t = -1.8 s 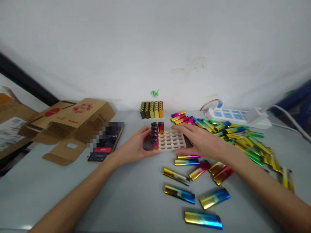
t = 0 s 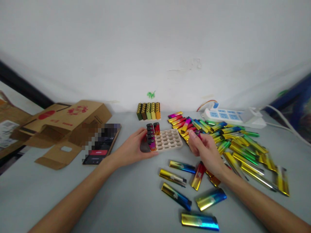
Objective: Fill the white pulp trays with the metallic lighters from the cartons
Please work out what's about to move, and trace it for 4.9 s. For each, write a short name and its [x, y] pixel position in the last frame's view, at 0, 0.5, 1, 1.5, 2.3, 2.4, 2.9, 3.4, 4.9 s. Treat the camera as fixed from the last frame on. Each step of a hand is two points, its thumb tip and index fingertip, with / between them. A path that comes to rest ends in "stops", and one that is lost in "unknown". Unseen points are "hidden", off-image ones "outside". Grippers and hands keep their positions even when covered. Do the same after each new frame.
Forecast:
pink and gold lighter: [196, 135] [196, 135] [182, 134] [159, 131] [160, 130] [161, 129] [157, 131] stops
red and gold lighter: [198, 176] [198, 176] [198, 176] [198, 176] [198, 176] [198, 176] [198, 176] [199, 176] [189, 133]
right hand: [187, 132]/[197, 150] [187, 136]/[197, 148] [180, 132]/[178, 131] [159, 131]/[157, 128] [161, 131]/[159, 125] [163, 130]/[161, 124] [161, 135]/[160, 124] [200, 173]/[197, 168] [181, 131]/[188, 143]

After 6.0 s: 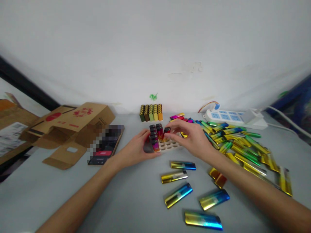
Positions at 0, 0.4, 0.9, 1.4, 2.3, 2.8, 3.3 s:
pink and gold lighter: [194, 136] [194, 136] [194, 136] [195, 140] [190, 137] [191, 133] [193, 130]
right hand: [165, 136]/[164, 130] [162, 138]/[159, 132] [195, 130]/[192, 131] [202, 142]/[199, 138] [191, 126]/[187, 124] [184, 130]/[189, 145] [187, 127]/[193, 139]

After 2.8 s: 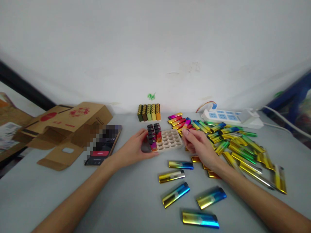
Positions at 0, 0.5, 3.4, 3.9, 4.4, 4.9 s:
pink and gold lighter: [188, 133] [190, 130] [159, 138] stops
pink and gold lighter: [188, 149] [188, 149] [188, 149] [195, 148] [192, 138] [192, 133]
right hand: [182, 130]/[187, 144] [184, 127]/[190, 139] [200, 120]/[196, 119] [203, 150]/[203, 149] [195, 139]/[194, 136] [190, 124]/[188, 127]

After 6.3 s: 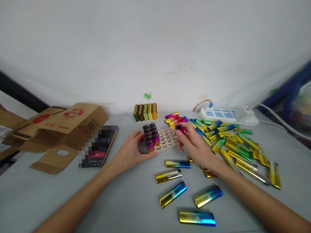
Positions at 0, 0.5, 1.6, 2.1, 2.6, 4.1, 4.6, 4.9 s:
white pulp tray: [163, 140] [163, 139] [165, 139] [165, 139] [164, 140] [167, 145] [171, 149] [171, 150]
pink and gold lighter: [180, 135] [162, 144] [160, 149] stops
red and gold lighter: [199, 157] [199, 157] [199, 157] [191, 141] [181, 135] [184, 130] [170, 134] [169, 136]
left hand: [157, 152]/[151, 138] [159, 152]/[153, 138] [159, 153]/[152, 140] [159, 153]/[153, 140] [158, 153]/[153, 139] [158, 158]/[155, 143] [160, 161]/[158, 144] [160, 162]/[157, 146]
right hand: [177, 132]/[174, 130] [165, 147]/[162, 141] [199, 148]/[201, 148] [193, 145]/[194, 143] [182, 130]/[180, 129] [179, 130]/[176, 128] [171, 137]/[169, 132] [171, 138]/[167, 132]

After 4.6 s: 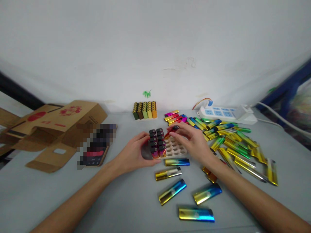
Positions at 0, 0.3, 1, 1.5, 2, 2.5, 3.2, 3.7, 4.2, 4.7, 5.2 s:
white pulp tray: [170, 148] [170, 148] [168, 145] [166, 143] [166, 143] [166, 143] [166, 143] [166, 143] [167, 143] stops
red and gold lighter: [171, 132] [170, 134] [163, 129] stops
red and gold lighter: [212, 177] [212, 177] [212, 177] [205, 160] [190, 146] [183, 139] [186, 138] [181, 134] [169, 136] [166, 134] [165, 135]
gold and silver lighter: [207, 172] [207, 172] [207, 172] [200, 157] [187, 142] stops
right hand: [171, 135]/[168, 130] [170, 136]/[167, 131] [211, 154]/[207, 151] [212, 161]/[210, 157] [195, 147]/[193, 145] [181, 132]/[178, 130] [177, 137]/[186, 147] [174, 134]/[176, 135] [171, 137]/[170, 131] [170, 135]/[165, 129] [170, 135]/[170, 135]

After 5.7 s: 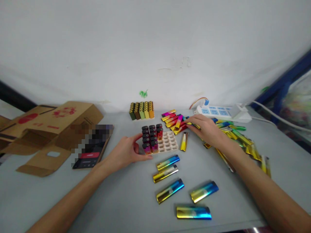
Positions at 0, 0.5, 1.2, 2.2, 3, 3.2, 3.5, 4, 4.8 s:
red and gold lighter: [181, 129] [183, 130] [183, 129] [184, 132] [165, 136] [164, 137] [162, 137] stops
right hand: [188, 126]/[183, 125] [187, 131]/[184, 128] [181, 122]/[182, 129] [181, 122]/[181, 137] [167, 137]/[167, 131] [164, 139]/[163, 133] [162, 140]/[160, 133] [184, 124]/[177, 121] [186, 130]/[185, 127]

